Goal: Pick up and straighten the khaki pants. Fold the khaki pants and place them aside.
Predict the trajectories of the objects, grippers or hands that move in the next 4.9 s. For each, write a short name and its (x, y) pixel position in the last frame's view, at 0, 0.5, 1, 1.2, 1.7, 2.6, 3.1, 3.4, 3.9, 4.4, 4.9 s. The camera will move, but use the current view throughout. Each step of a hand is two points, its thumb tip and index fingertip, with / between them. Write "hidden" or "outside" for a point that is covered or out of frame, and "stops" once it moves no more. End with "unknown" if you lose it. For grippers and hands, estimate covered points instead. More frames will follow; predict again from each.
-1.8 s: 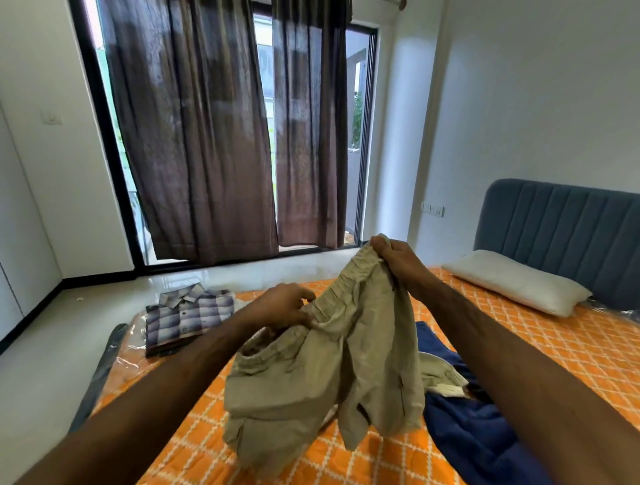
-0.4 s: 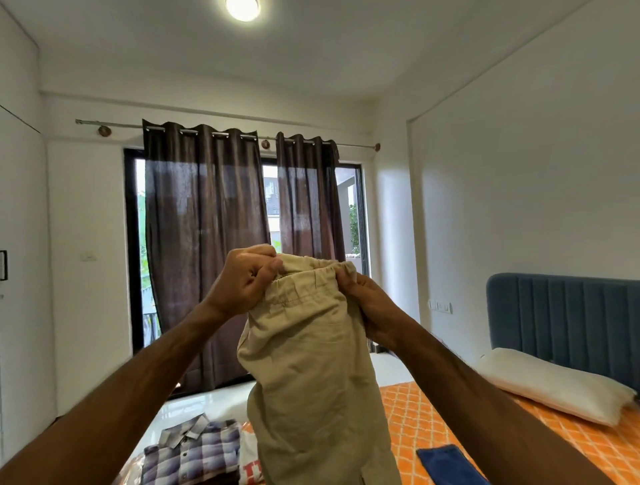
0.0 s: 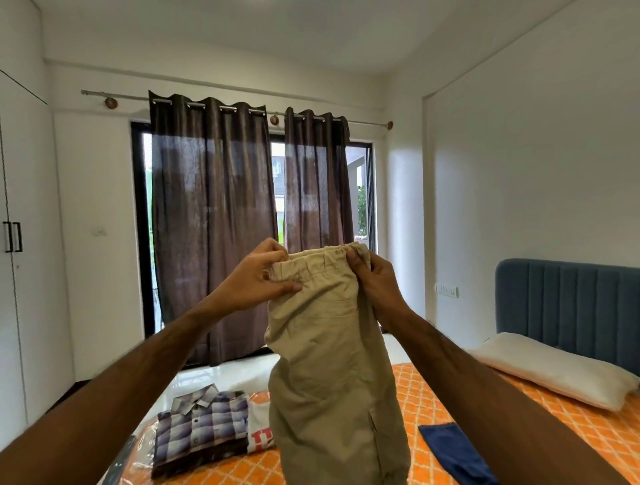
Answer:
khaki cargo pants: (335, 385) (330, 376) (329, 289) (329, 258) (333, 371) outside outside outside outside outside outside
left hand: (301, 289)/(293, 273) (288, 241)/(293, 260) (317, 154)/(287, 131) (287, 43)/(279, 63) (304, 203)/(303, 213) (349, 426)/(334, 405) outside outside outside outside outside
right hand: (349, 253)/(340, 256) (344, 224)/(346, 236) (365, 107)/(367, 128) (368, 21)/(358, 53) (359, 204)/(360, 201) (374, 433)/(392, 430) outside outside outside outside outside

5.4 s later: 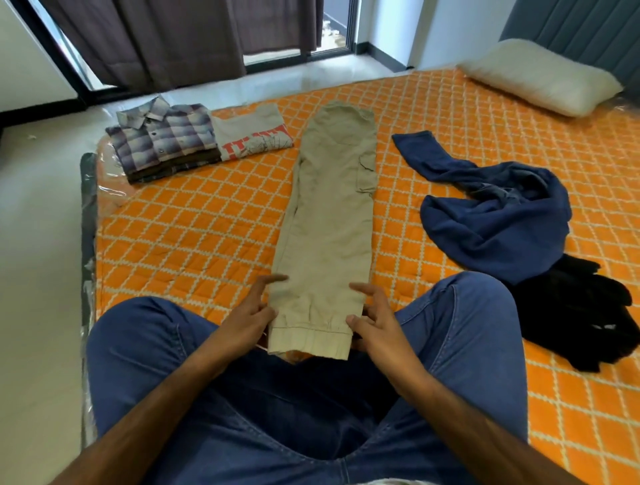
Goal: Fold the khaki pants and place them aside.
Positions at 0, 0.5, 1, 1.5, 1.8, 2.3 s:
khaki cargo pants: (328, 220) (331, 199) (330, 206) (328, 211) (323, 212) (325, 194)
left hand: (272, 305)/(290, 284) (300, 289)/(301, 279) (277, 266)/(293, 261) (297, 234)/(296, 240) (290, 242)/(281, 252) (291, 270)/(307, 261)
right hand: (352, 316)/(346, 288) (354, 303)/(339, 283) (339, 325)/(315, 306) (333, 329)/(305, 310) (326, 339)/(297, 318) (319, 292)/(311, 284)

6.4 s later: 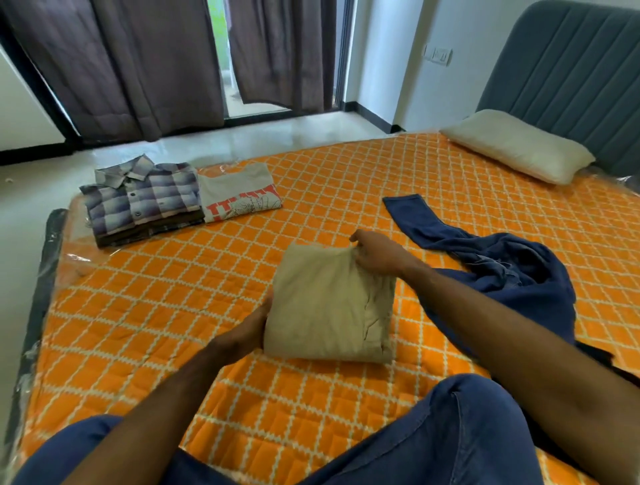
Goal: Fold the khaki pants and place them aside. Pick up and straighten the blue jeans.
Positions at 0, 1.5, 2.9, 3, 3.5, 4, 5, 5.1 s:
khaki cargo pants: (330, 303) (305, 311) (314, 172) (313, 178) stops
blue jeans: (500, 268) (500, 268) (500, 268) (500, 268) (500, 268) (500, 268) (455, 287) (456, 286)
left hand: (279, 296)/(292, 302) (269, 307)/(249, 302) (302, 171)/(297, 151) (307, 173)/(300, 160) (302, 184)/(298, 166) (314, 207)/(306, 196) (441, 302)/(442, 281) (449, 305)/(449, 284)
right hand: (358, 257)/(351, 239) (342, 301)/(333, 319) (306, 179)/(308, 167) (307, 185)/(307, 171) (306, 186)/(308, 172) (324, 221)/(330, 205) (507, 331)/(521, 307) (520, 322)/(519, 317)

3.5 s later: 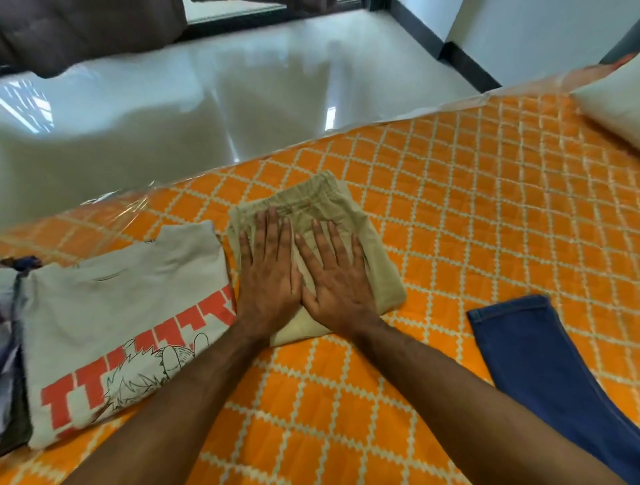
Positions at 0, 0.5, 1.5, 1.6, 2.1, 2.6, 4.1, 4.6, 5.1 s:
blue jeans: (555, 380) (555, 380) (537, 385) (541, 388) (522, 407) (528, 423) (430, 446) (448, 457) (451, 459)
left hand: (291, 266)/(281, 222) (315, 386)/(295, 336) outside outside outside outside unknown
right hand: (299, 275)/(303, 234) (339, 413)/(353, 351) outside outside outside outside unknown

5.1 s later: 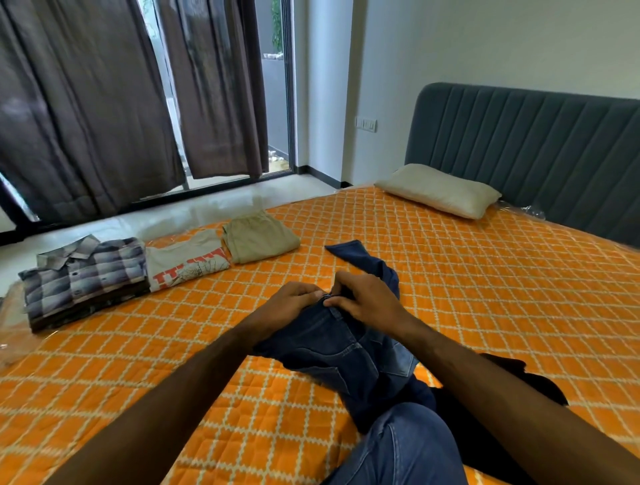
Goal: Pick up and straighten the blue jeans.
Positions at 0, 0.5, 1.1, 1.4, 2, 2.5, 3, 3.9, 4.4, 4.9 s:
blue jeans: (350, 345) (352, 339) (284, 179) (233, 144) (233, 187) (168, 191) (128, 183) (155, 232) (222, 193) (208, 116)
left hand: (323, 289)/(330, 302) (323, 297)/(328, 286) (214, 14)/(251, 8) outside outside outside outside (105, 34)/(75, 87) (133, 47)/(92, 49) outside
right hand: (323, 300)/(337, 296) (324, 298)/(329, 285) (349, 95)/(369, 78) outside (327, 144)/(312, 124) (214, 66)/(199, 53) (198, 123)/(131, 71) (230, 174)/(237, 164) (270, 51)/(275, 38) outside

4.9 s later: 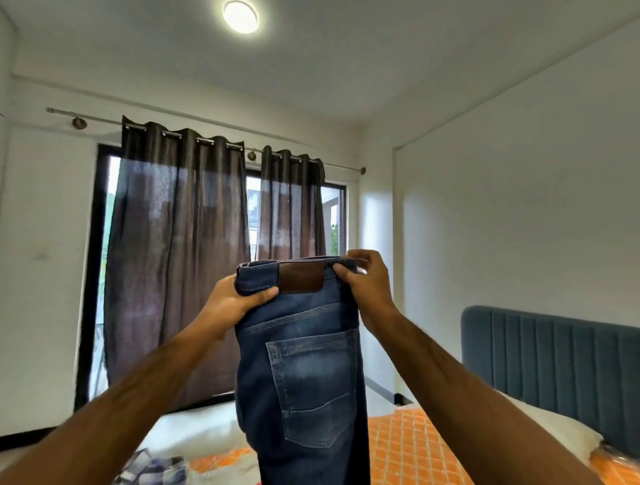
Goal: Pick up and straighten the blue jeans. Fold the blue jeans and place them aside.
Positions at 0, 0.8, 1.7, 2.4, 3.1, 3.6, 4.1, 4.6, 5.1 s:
blue jeans: (303, 380) (280, 265) (266, 288) outside outside outside outside outside outside
left hand: (277, 291)/(273, 275) (232, 81)/(255, 124) (232, 81)/(243, 108) (371, 368)/(372, 373) outside outside outside outside outside
right hand: (334, 266)/(346, 255) (321, 105)/(311, 118) (327, 71)/(339, 77) (420, 373)/(431, 370) outside outside outside outside outside

